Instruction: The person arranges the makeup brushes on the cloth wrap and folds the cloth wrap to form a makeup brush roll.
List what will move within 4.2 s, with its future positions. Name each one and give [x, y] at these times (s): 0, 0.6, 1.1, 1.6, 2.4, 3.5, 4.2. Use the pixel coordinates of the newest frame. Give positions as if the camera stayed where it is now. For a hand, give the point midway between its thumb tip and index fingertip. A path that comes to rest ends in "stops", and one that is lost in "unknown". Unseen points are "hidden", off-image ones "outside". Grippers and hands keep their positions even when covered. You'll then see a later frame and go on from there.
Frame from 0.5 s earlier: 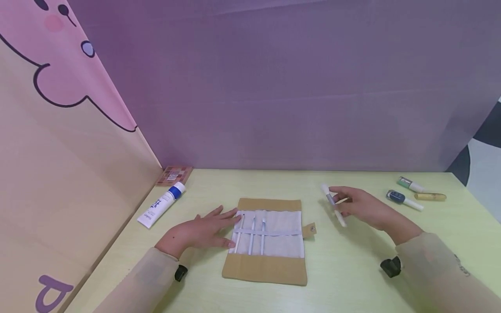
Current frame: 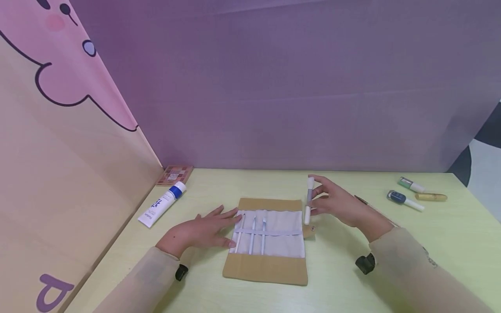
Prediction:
thick white makeup brush: [309, 200] [283, 206] [276, 212] [278, 210] [279, 210] [274, 215] [277, 212]
right hand: [300, 189] [274, 195] [267, 200] [270, 200] [270, 200] [265, 205] [266, 201]

